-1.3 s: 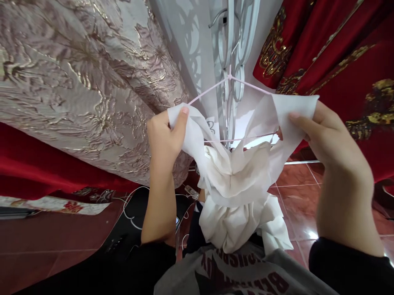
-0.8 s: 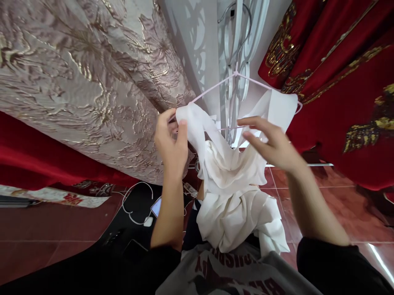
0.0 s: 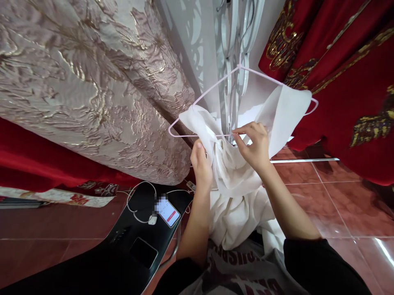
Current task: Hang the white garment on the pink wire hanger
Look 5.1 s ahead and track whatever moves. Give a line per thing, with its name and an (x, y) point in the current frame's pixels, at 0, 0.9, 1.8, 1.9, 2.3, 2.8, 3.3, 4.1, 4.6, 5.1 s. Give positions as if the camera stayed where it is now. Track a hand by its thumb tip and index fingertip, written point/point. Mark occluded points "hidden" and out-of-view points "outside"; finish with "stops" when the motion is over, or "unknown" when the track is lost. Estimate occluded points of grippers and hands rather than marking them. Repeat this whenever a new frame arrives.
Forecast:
white garment: (239, 180) (237, 183) (237, 184) (237, 184) (236, 184) (240, 183) (239, 186) (231, 187) (243, 184) (239, 184)
left hand: (201, 142)/(211, 141) (197, 136)/(202, 139) (196, 135)/(198, 141) (197, 136)/(199, 142) (198, 137)/(199, 141) (197, 137)/(199, 141) (204, 138)/(204, 141) (185, 117)/(181, 126) (186, 112)/(180, 123) (182, 108)/(177, 129)
right hand: (234, 134)/(233, 136) (233, 137)/(231, 138) (259, 137)/(259, 129) (293, 126)/(301, 115) (273, 112)/(272, 121) (356, 79)/(347, 83) (279, 134)/(271, 128) (250, 134)/(250, 142) (328, 112)/(329, 104) (333, 72)/(304, 97)

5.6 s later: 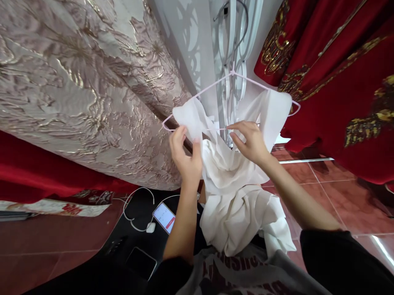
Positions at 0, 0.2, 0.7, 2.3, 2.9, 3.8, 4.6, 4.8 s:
white garment: (237, 184) (238, 185) (238, 188) (235, 190) (239, 191) (239, 191) (243, 190) (245, 188)
left hand: (198, 139)/(184, 125) (204, 139)/(193, 125) (205, 130)/(199, 128) (179, 144)/(180, 139) (186, 145)/(189, 147) (188, 144)/(189, 148) (192, 145)/(192, 147) (191, 147)/(191, 147)
right hand: (231, 135)/(226, 131) (235, 141)/(231, 140) (239, 142)/(233, 142) (237, 144)/(230, 144) unknown

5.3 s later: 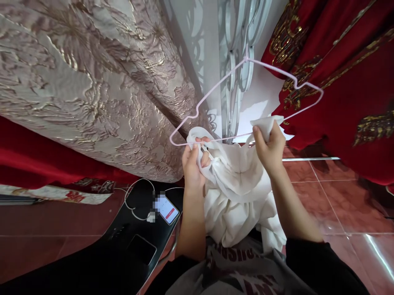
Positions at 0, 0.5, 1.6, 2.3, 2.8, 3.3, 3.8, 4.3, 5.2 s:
white garment: (237, 187) (230, 186) (238, 184) (234, 179) (236, 179) (237, 182) (237, 183) (238, 184) (242, 184)
left hand: (199, 143)/(199, 143) (177, 112)/(187, 111) (190, 105)/(189, 117) (205, 125)/(196, 122) (158, 121)/(155, 114) (182, 132)/(187, 135) (182, 134)/(188, 139) (182, 135)/(187, 139) (189, 134)/(194, 139)
right hand: (257, 128)/(257, 131) (251, 134)/(255, 140) unknown

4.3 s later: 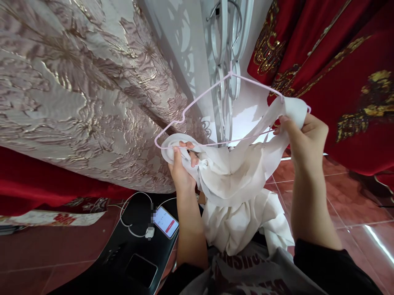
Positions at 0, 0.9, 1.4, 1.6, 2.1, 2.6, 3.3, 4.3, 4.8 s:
white garment: (237, 188) (241, 188) (232, 190) (231, 188) (243, 186) (239, 187) (231, 183) (229, 185) (236, 186)
left hand: (179, 145)/(184, 148) (186, 144)/(190, 148) (139, 136)/(164, 135) (160, 110)/(187, 121) (185, 117)/(186, 120) (185, 119)/(187, 126) (186, 148)/(175, 137) (149, 145)/(145, 139) (180, 150)/(187, 148)
right hand: (283, 119)/(283, 127) (287, 136)/(279, 132) (257, 133)/(253, 135) (253, 137)/(251, 140) (304, 112)/(299, 105) (311, 68)/(295, 99) (227, 138)/(224, 138) (229, 142)/(226, 143) (240, 145)/(234, 139)

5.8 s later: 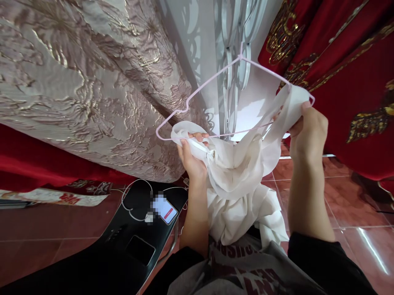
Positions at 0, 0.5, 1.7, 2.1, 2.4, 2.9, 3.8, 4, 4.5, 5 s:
white garment: (240, 180) (241, 179) (232, 184) (240, 183) (246, 181) (237, 178) (230, 182) (230, 181) (235, 181) (236, 180)
left hand: (184, 136)/(190, 139) (180, 136)/(187, 139) (185, 111)/(193, 119) (186, 106)/(180, 125) (187, 106)/(181, 123) (195, 113)/(193, 117) (198, 114)/(199, 120) (146, 119)/(155, 125) (187, 136)/(193, 137) (184, 135)/(192, 140)
right hand: (303, 105)/(290, 116) (355, 92)/(347, 84) (254, 131)/(257, 141) (309, 117)/(307, 111) (320, 89)/(317, 93) (308, 75)/(290, 85) (236, 137)/(228, 136) (239, 135)/(232, 135) (244, 138)/(237, 131) (273, 106)/(268, 120)

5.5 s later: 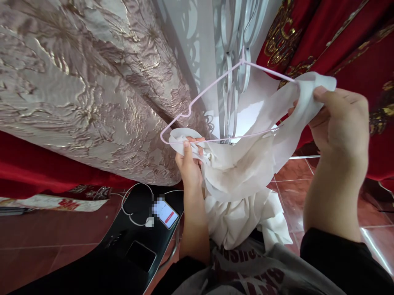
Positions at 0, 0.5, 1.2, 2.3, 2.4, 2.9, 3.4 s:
white garment: (241, 182) (244, 184) (245, 183) (231, 186) (233, 187) (247, 183) (244, 184)
left hand: (187, 139)/(194, 143) (186, 139)/(192, 142) (187, 140)/(193, 143) (162, 130)/(175, 126) (185, 110)/(191, 126) (187, 106)/(174, 131) (191, 108)/(178, 131)
right hand: (315, 90)/(308, 103) (349, 83)/(360, 104) (339, 89)/(341, 100) (261, 131)/(255, 130) (260, 134)/(253, 133) (327, 109)/(325, 99) unknown

